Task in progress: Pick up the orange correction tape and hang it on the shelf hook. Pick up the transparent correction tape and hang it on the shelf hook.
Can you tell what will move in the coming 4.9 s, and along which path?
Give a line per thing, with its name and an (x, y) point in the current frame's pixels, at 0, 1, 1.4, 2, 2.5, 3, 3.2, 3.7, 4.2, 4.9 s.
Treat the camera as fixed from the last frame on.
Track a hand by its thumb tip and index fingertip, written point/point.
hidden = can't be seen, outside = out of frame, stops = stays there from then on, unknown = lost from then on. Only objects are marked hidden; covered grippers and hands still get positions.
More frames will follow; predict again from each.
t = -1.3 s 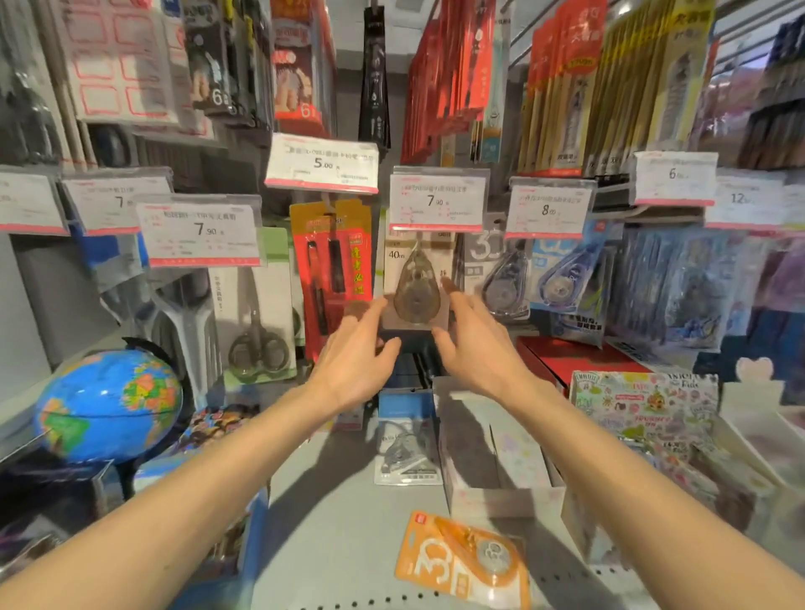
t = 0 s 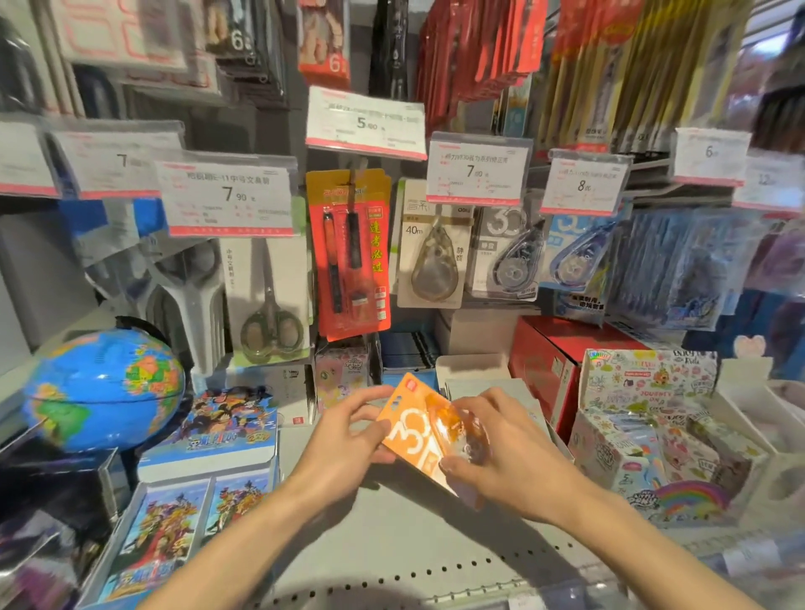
orange correction tape pack: (430, 434) (704, 311) (740, 254) (706, 247) (674, 257) (620, 253) (614, 250) (589, 246) (590, 245) (581, 251)
left hand: (386, 421)/(396, 391) (641, 262)/(654, 245) (696, 192)/(699, 146) (701, 158)/(693, 136) (663, 187)/(678, 154) (610, 276)/(594, 249) (599, 268)/(587, 237) (581, 270)/(562, 259) (580, 285)/(569, 244) (389, 423)/(383, 388)
right hand: (441, 457)/(447, 396) (724, 317)/(705, 304) (770, 257)/(744, 242) (737, 254)/(725, 239) (711, 261)/(696, 248) (653, 263)/(648, 251) (648, 260)/(659, 229) (631, 265)/(620, 247) (625, 287)/(621, 255) (476, 419)/(470, 396)

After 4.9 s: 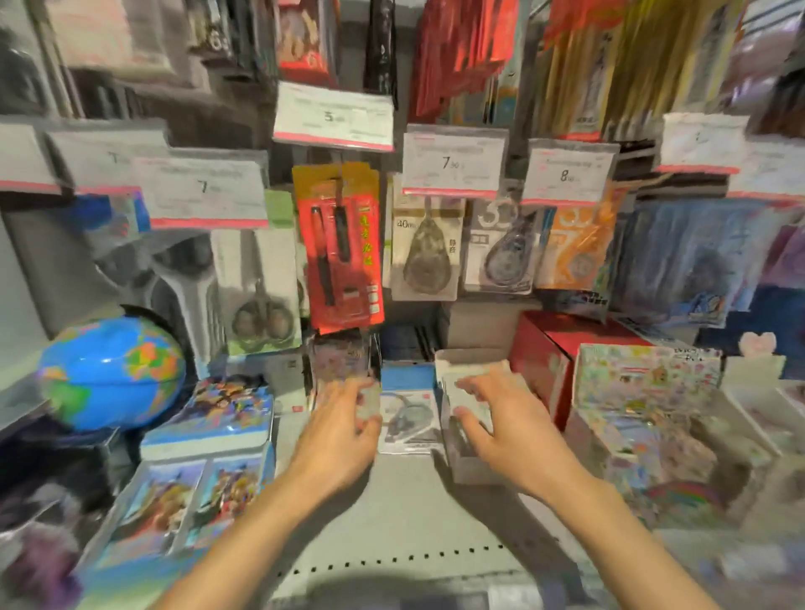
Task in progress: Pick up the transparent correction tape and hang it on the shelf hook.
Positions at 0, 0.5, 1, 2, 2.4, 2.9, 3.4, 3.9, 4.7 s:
transparent correction tape pack: (407, 420) (407, 420) (398, 464) (388, 439) (419, 414) (507, 352) (581, 278) (606, 257) (540, 240)
price tag marked 8: (567, 174) (567, 174) (567, 174) (567, 174) (567, 174) (567, 174) (567, 174) (573, 164) (584, 151)
left hand: (377, 412)/(373, 377) (382, 456)/(396, 445) (379, 477)/(382, 460) (383, 456)/(370, 427) (383, 397)/(382, 378) (484, 346)/(484, 335) (519, 260)/(512, 225) (531, 200)/(543, 160) (548, 158)/(551, 133)
right hand: (460, 410)/(458, 387) (449, 477)/(450, 464) (444, 514)/(442, 522) (406, 427)/(421, 410) (446, 398)/(448, 357) (510, 389)/(545, 308) (599, 305)/(632, 238) (625, 284)/(677, 201) (564, 271)/(605, 189)

